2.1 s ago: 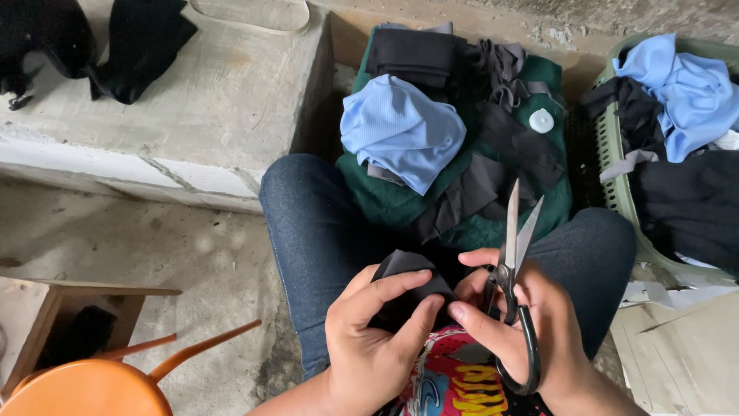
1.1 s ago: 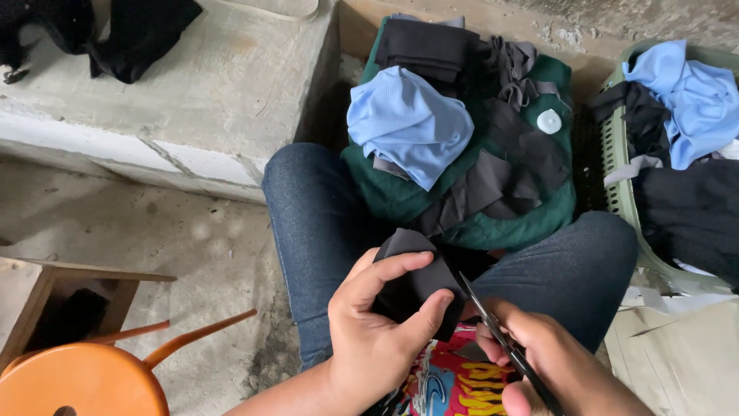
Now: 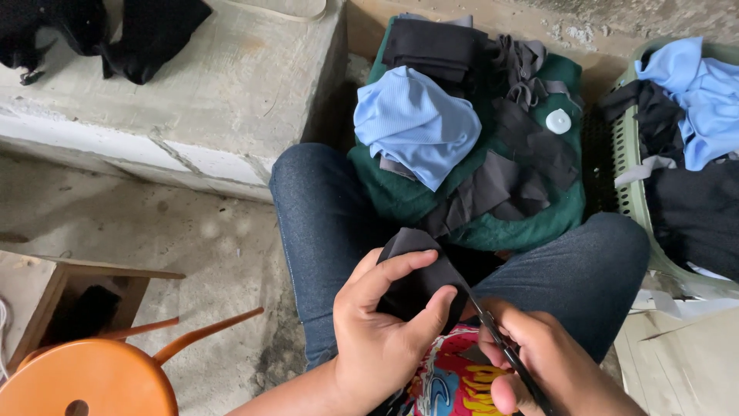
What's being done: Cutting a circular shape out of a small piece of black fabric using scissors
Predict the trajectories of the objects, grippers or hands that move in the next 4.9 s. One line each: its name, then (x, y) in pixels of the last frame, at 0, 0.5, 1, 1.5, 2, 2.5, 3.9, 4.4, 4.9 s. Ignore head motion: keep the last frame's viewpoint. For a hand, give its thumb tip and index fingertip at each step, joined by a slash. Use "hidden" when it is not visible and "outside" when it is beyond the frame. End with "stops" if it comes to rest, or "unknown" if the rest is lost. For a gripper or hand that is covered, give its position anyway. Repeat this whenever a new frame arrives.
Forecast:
right hand: (507, 381)/(457, 331) (500, 383)/(476, 349) (485, 352)/(453, 322) (474, 369)/(458, 326) (496, 362)/(469, 338) (487, 365)/(464, 329) (476, 362)/(462, 334) (497, 365)/(449, 318) (477, 370)/(490, 346)

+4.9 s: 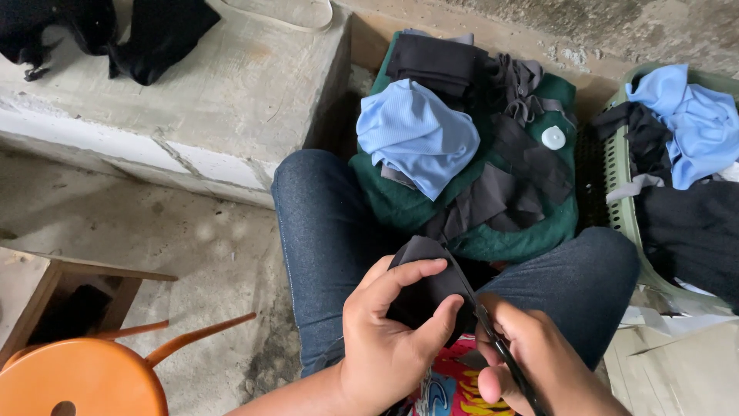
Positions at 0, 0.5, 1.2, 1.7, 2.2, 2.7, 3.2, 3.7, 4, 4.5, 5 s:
small black fabric piece: (428, 288) (430, 288) (430, 288) (430, 288) (429, 288) (430, 288) (429, 287) (435, 293) (437, 295) (442, 301) (442, 298)
left hand: (458, 296)/(444, 266) (458, 296)/(445, 266) (459, 296)/(444, 264) (459, 296)/(444, 264) (458, 296)/(444, 264) (459, 297)/(443, 265) (459, 296)/(445, 264) (465, 304)/(451, 270) (467, 308)/(455, 273) (473, 316)/(461, 281) (474, 316)/(460, 275)
right hand: (477, 373)/(488, 352) (474, 370)/(484, 345) (473, 369)/(484, 341) (462, 363)/(483, 338) (454, 359)/(471, 326) (455, 368)/(474, 328) (478, 348)/(469, 335) (470, 348)/(471, 343) (473, 365)/(487, 347) (474, 345)/(474, 334) (474, 353)/(479, 338)

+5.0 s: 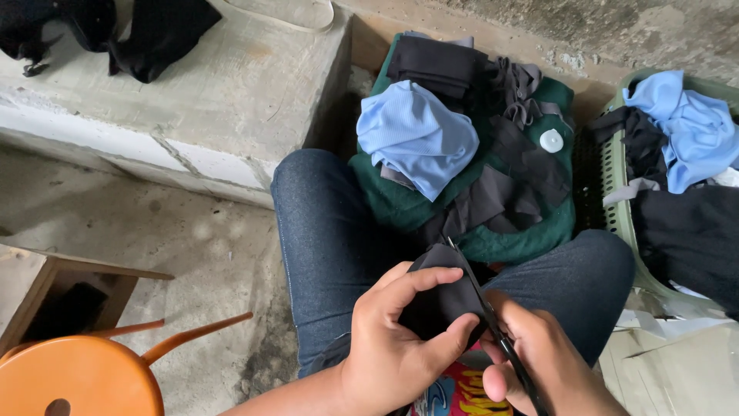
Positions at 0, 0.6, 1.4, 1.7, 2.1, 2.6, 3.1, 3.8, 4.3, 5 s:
small black fabric piece: (441, 297) (442, 297) (442, 298) (442, 298) (441, 300) (444, 302) (443, 301) (437, 302) (436, 302) (445, 312)
left hand: (473, 315)/(460, 274) (474, 314)/(460, 276) (472, 314)/(458, 276) (472, 314)/(458, 276) (472, 316)/(460, 278) (473, 321)/(463, 281) (472, 322)/(462, 283) (466, 322)/(456, 281) (463, 323)/(459, 282) (471, 337)/(471, 295)
right hand: (472, 352)/(477, 338) (472, 349)/(472, 336) (494, 351)/(477, 336) (466, 343)/(473, 329) (496, 350)/(472, 341) (481, 355)/(481, 342) (484, 352)/(485, 343) (502, 349)/(482, 341) (504, 360)/(478, 338) (495, 352)/(469, 334)

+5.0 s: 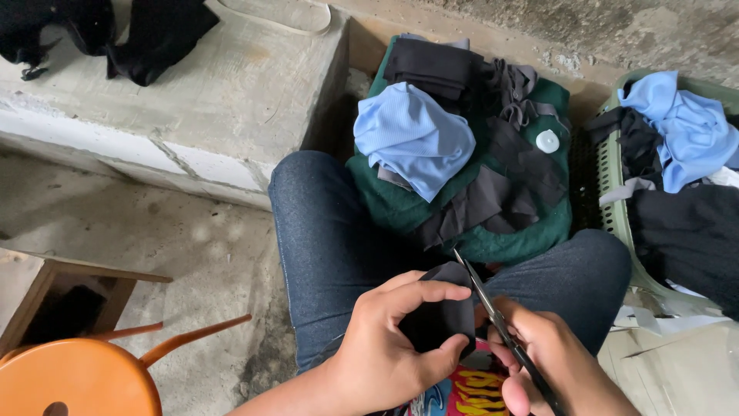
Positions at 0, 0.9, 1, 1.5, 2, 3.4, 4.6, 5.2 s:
black-handled scissors: (498, 320) (499, 321) (498, 321) (500, 323) (500, 325) (506, 337) (547, 294) (536, 267)
small black fabric piece: (440, 312) (440, 315) (440, 315) (437, 315) (434, 316) (441, 335) (459, 338) (456, 309)
left hand: (466, 337)/(465, 295) (465, 339)/(469, 297) (462, 340)/(467, 299) (459, 340)/(466, 300) (452, 342)/(464, 301) (450, 360)/(477, 319) (489, 388)/(479, 332) (450, 299)/(452, 282)
right hand: (491, 351)/(465, 335) (499, 369)/(478, 338) (512, 366)/(477, 341) (500, 365)/(481, 348) (510, 377)/(486, 351) (511, 365)/(501, 368) (493, 322)/(499, 283) (492, 299)/(493, 261)

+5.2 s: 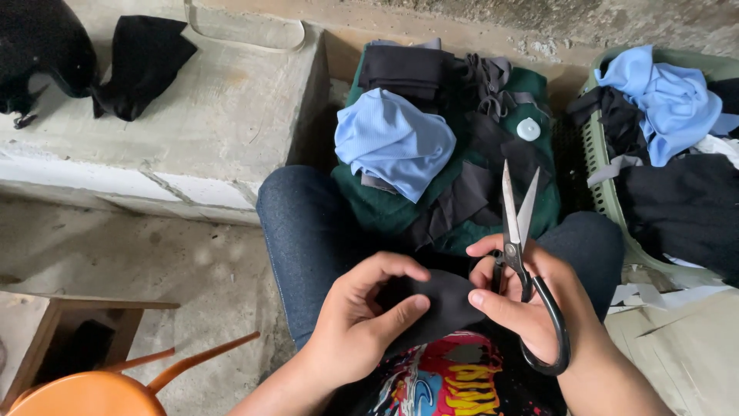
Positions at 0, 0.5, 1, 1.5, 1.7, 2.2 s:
small black fabric piece: (436, 306) (432, 296) (428, 293) (431, 287) (425, 288) (419, 299)
left hand: (425, 297)/(426, 280) (415, 293)/(433, 292) (411, 296)/(409, 246) (395, 328)/(417, 256) (436, 307)/(440, 271) (426, 282)/(434, 269)
right hand: (474, 293)/(472, 255) (467, 303)/(471, 257) (472, 296)/(479, 256) (475, 283)/(487, 242) (468, 288)/(478, 249) (462, 296)/(471, 256)

